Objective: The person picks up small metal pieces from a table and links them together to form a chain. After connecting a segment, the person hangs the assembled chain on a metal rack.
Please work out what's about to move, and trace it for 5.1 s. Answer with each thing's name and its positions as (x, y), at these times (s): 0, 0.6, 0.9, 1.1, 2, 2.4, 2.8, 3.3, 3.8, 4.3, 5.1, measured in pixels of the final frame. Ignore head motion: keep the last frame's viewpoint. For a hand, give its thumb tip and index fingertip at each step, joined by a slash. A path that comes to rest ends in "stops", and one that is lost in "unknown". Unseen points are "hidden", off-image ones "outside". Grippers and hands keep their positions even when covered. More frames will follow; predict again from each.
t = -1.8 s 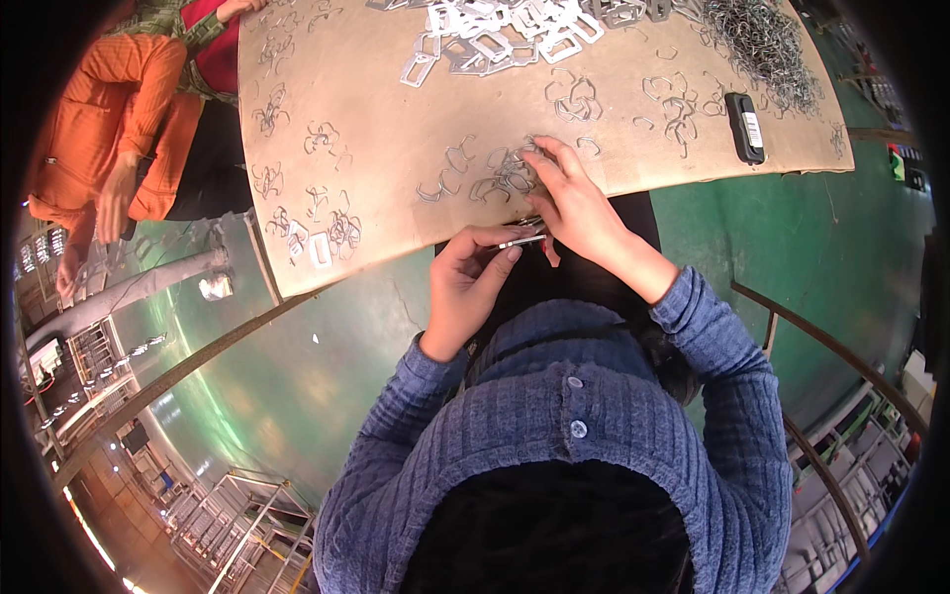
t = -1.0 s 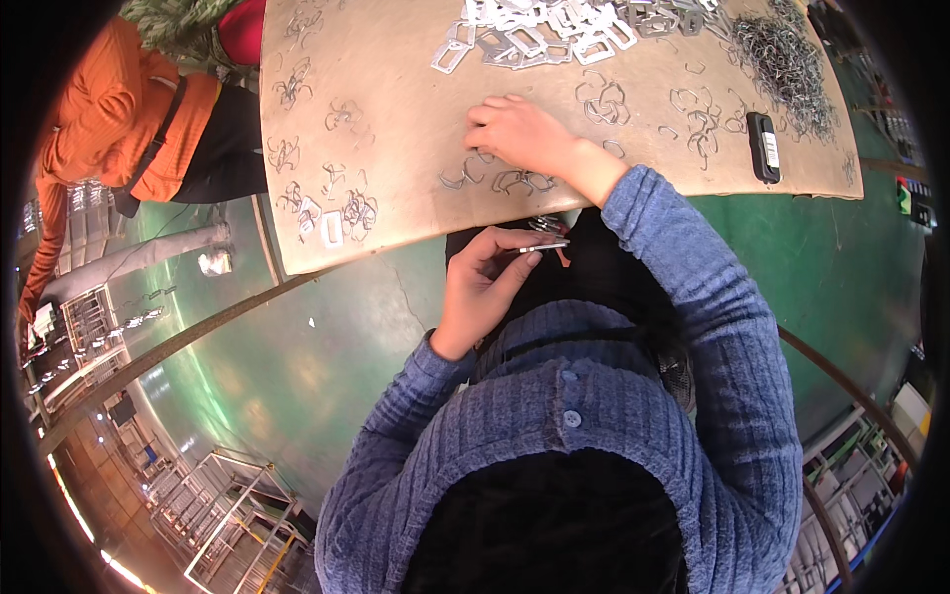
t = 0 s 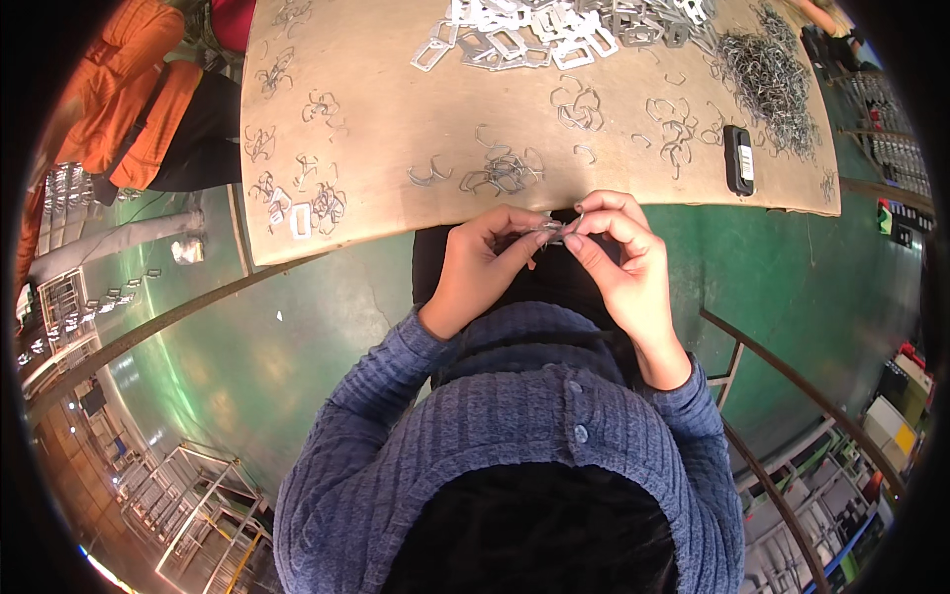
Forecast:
chain of linked metal plates and hooks: (549, 233) (548, 234) (542, 233) (543, 237) (538, 240) (524, 253) (511, 252) (512, 255) (525, 220) (527, 221) (553, 230)
rectangular metal plate: hidden hidden hidden hidden (520, 205) (523, 267) (504, 265) (513, 255) (522, 218) (525, 222) hidden
curved wire hook: (568, 226) (562, 225) (566, 210) (567, 239) (541, 239) hidden hidden hidden hidden hidden hidden
curved wire hook: hidden hidden hidden hidden hidden hidden hidden (486, 131) (539, 197) (548, 194) (573, 229)
left hand: (539, 236)/(542, 222) (542, 236)/(545, 225) (545, 243)/(544, 223) (499, 186)/(513, 152) (531, 219)/(527, 193) (510, 268)/(502, 261) (497, 270)/(488, 263) (509, 264)/(499, 256) (528, 226)/(510, 223) (535, 231)/(523, 225) (518, 63)/(506, 55)
right hand: (569, 239)/(571, 232) (564, 234)/(559, 230) (560, 230)/(563, 223) (568, 249)/(570, 243) (549, 250)/(548, 241) (548, 253)/(542, 242) (483, 163)/(479, 163) (505, 131)/(496, 116) (548, 215)/(543, 207) (546, 213)/(545, 203) (569, 244)/(577, 237)

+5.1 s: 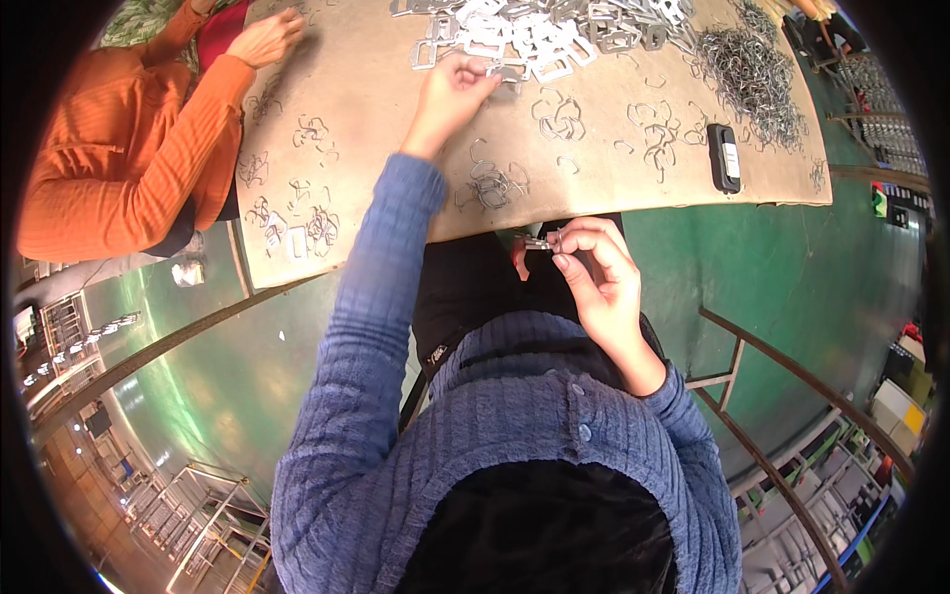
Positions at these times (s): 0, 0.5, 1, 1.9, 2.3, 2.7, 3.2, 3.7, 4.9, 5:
rectangular metal plate: (503, 77) (524, 194) (542, 232) (524, 251) (525, 256) (526, 255) (526, 251) (529, 244) hidden hidden
curved wire hook: hidden hidden hidden hidden hidden hidden (548, 150) (554, 152) (564, 251) (562, 254)
small cluster of loose wire hooks: (558, 116) (558, 116) (558, 116) (533, 153) stops
left hand: (499, 80)/(487, 72) (535, 208)/(531, 204) (541, 237)/(534, 236) (519, 265)/(508, 259) (517, 270)/(509, 261) (518, 267)/(510, 259) (519, 264)/(511, 258) (523, 259)/(515, 254) (496, 124)/(495, 112) (479, 94)/(469, 83)
right hand: (555, 257)/(562, 249) (555, 252)/(558, 244) (549, 257)/(553, 240) (537, 166)/(545, 133) (554, 139)/(558, 138) (526, 155)/(537, 155) (550, 152)/(559, 142) (560, 149)/(559, 148) (554, 263)/(565, 256) (551, 267)/(560, 261)

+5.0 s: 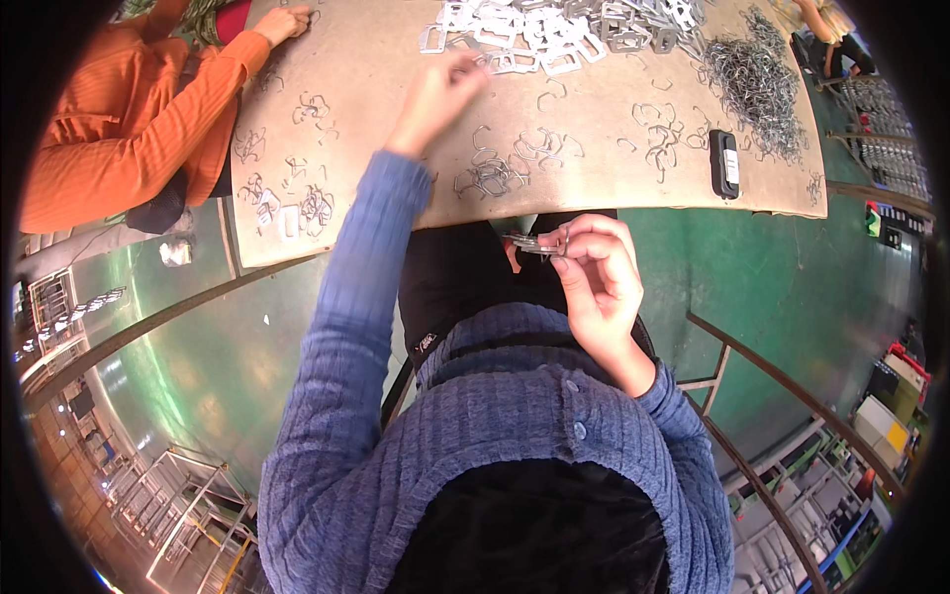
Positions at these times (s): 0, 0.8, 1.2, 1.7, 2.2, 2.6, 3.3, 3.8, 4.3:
chain of linked metal plates and hooks: (533, 245) (535, 233) (539, 239) (537, 240) (526, 238) (530, 240) (533, 232) (539, 219) (537, 217)
rectangular metal plate: hidden (532, 180) (535, 193) (529, 196) (529, 244) (533, 240) (534, 232) (536, 219) (534, 218)
curved wire hook: (564, 242) (552, 235) (546, 236) (544, 239) hidden hidden hidden hidden hidden
curved wire hook: hidden hidden hidden hidden hidden (546, 135) (544, 131) (567, 192) (563, 194)
left hand: (487, 81)/(477, 69) (515, 178)/(518, 164) (532, 205)/(528, 199) (528, 211)/(526, 200) (521, 254)/(504, 243) (523, 251)/(509, 240) (525, 245)/(508, 233) (534, 232)/(515, 223) (535, 230)/(510, 227)
right hand: (551, 254)/(562, 249) (551, 247)/(558, 240) (546, 248)/(553, 242) (544, 250)/(550, 244) (564, 187)/(573, 166) (547, 143)/(553, 136) (557, 134)/(554, 126) (562, 214)/(565, 209) (556, 210)/(559, 208)

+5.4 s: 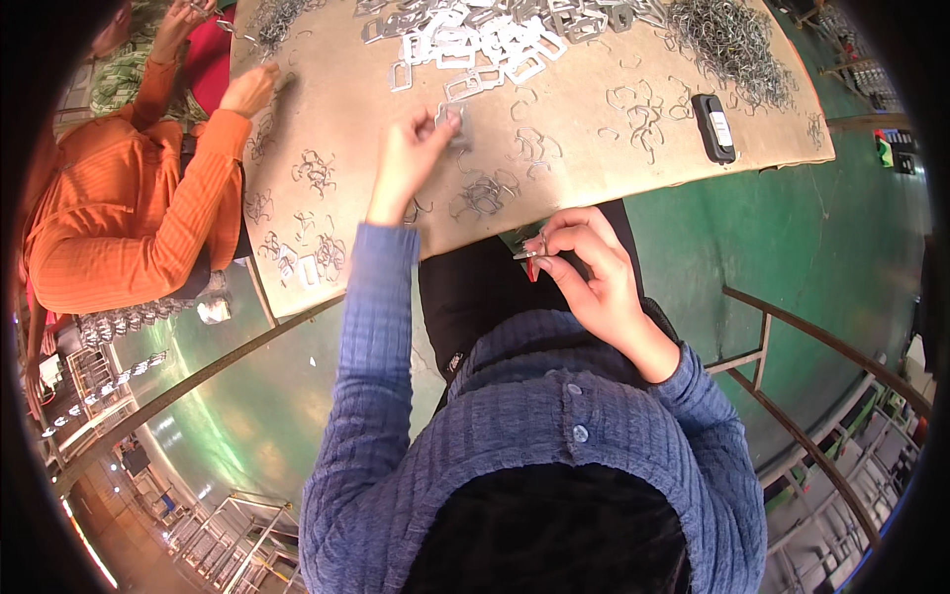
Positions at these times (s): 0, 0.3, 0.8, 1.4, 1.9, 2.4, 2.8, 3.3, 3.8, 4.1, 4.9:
chain of linked metal plates and hooks: (530, 252) (528, 248) (526, 249) (529, 249) (519, 245) (505, 252) (503, 271) (503, 279) (500, 277) (489, 284) (448, 304)
rectangular metal plate: (450, 122) (495, 189) (522, 219) (510, 221) (506, 245) (498, 258) (498, 278) (502, 280) (500, 277) (489, 284) (449, 306)
small bunch of wire hooks: (484, 193) (484, 193) (484, 193) (484, 193) (484, 193) (484, 193) (471, 195) (459, 196) (425, 194) (426, 198) (350, 233)
small cluster of loose wire hooks: (536, 150) (536, 150) (536, 150) (536, 150) (536, 150) (535, 144) (488, 178) hidden hidden hidden hidden
left hand: (455, 128)/(453, 117) (491, 191)/(503, 181) (513, 229)/(513, 188) (499, 215)/(503, 199) (497, 251)/(501, 236) (485, 265)/(490, 251) (492, 282)/(497, 268) (494, 287)/(502, 274) (490, 285)/(496, 271) (483, 291)/(487, 280) (450, 310)/(449, 297)
right hand: (543, 258)/(547, 248) (542, 254)/(545, 243) (544, 258)/(544, 246) (546, 258)/(546, 247) (570, 204)/(575, 170) (507, 147)/(517, 105) (470, 196)/(462, 156) (463, 229)/(441, 169) (411, 201)/(397, 173) (443, 196)/(437, 148) (350, 237)/(336, 213)

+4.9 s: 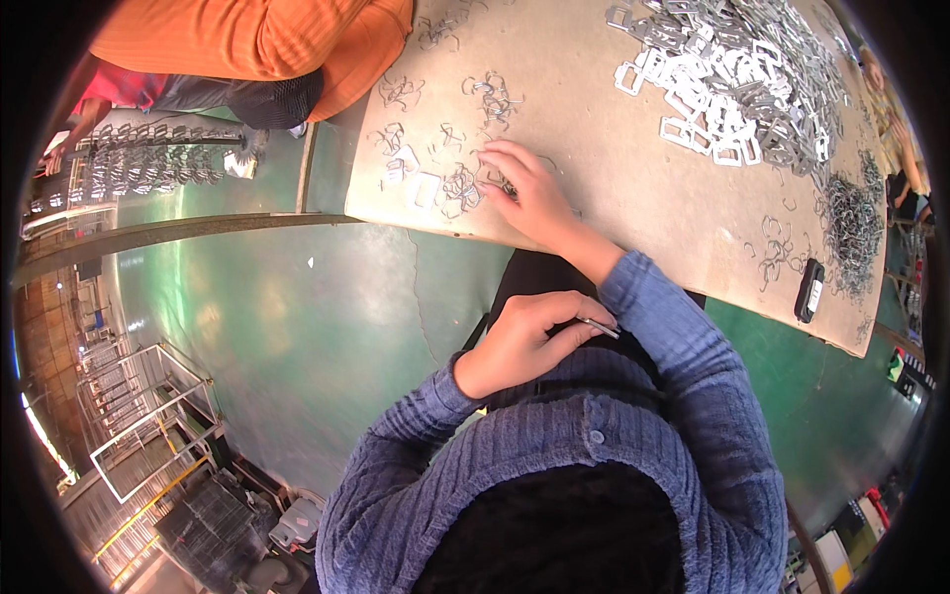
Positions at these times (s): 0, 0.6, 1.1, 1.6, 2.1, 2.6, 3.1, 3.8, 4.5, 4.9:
chain of linked metal plates and hooks: (600, 324) (593, 312) (600, 295) (593, 298) (588, 300) (591, 308) (591, 305) (646, 302) (659, 294) (660, 297)
rectangular metal plate: (600, 327) (591, 321) (592, 312) (592, 313) (589, 311) (591, 308) (587, 320) (623, 308) (635, 286) (639, 290)
black device with white label: (810, 291) (810, 291) (810, 291) (810, 291) (810, 291) (810, 291) (810, 291) (810, 291) (830, 313) (843, 329)
small bunch of wire hooks: (509, 186) (503, 183) (509, 189) (509, 189) (509, 189) (479, 193) (493, 188) stops
left hand: (596, 330)/(606, 319) (588, 324)/(599, 312) (587, 316)/(597, 306) (589, 316)/(598, 307) (584, 316)/(594, 305) (585, 312)/(595, 302) (579, 322)/(592, 311) (621, 306)/(632, 300) (634, 287)/(643, 280) (637, 289)/(647, 283)
right hand: (494, 186)/(495, 153) (487, 165)/(496, 120) (474, 122)/(463, 104) (476, 147)/(466, 134) (439, 138)/(435, 136) (479, 194)/(471, 171) (544, 229)/(549, 212) (745, 232)/(779, 229) (810, 304)/(827, 319) (828, 306)/(837, 333)

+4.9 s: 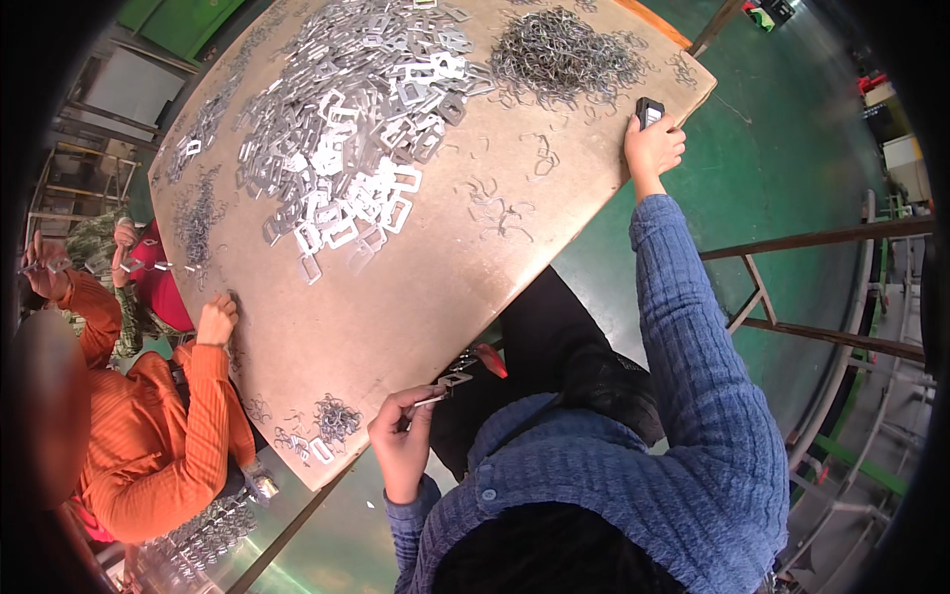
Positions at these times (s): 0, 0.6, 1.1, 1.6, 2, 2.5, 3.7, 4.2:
large tangle of wire hooks: (561, 56) (561, 56) (561, 56) (552, 54) (544, 1) (531, 38) (540, 53) (540, 53)
scattered wire hooks: (494, 208) (494, 208) (494, 208) (494, 208) (494, 208) (494, 208) (493, 187) (480, 199)
right hand: (633, 117)/(668, 116) (545, 86)/(581, 58) (511, 157)/(523, 130) (541, 62)/(581, 27) outside (547, 14)/(573, 11) (483, 160)/(491, 141) (479, 182)/(481, 146)

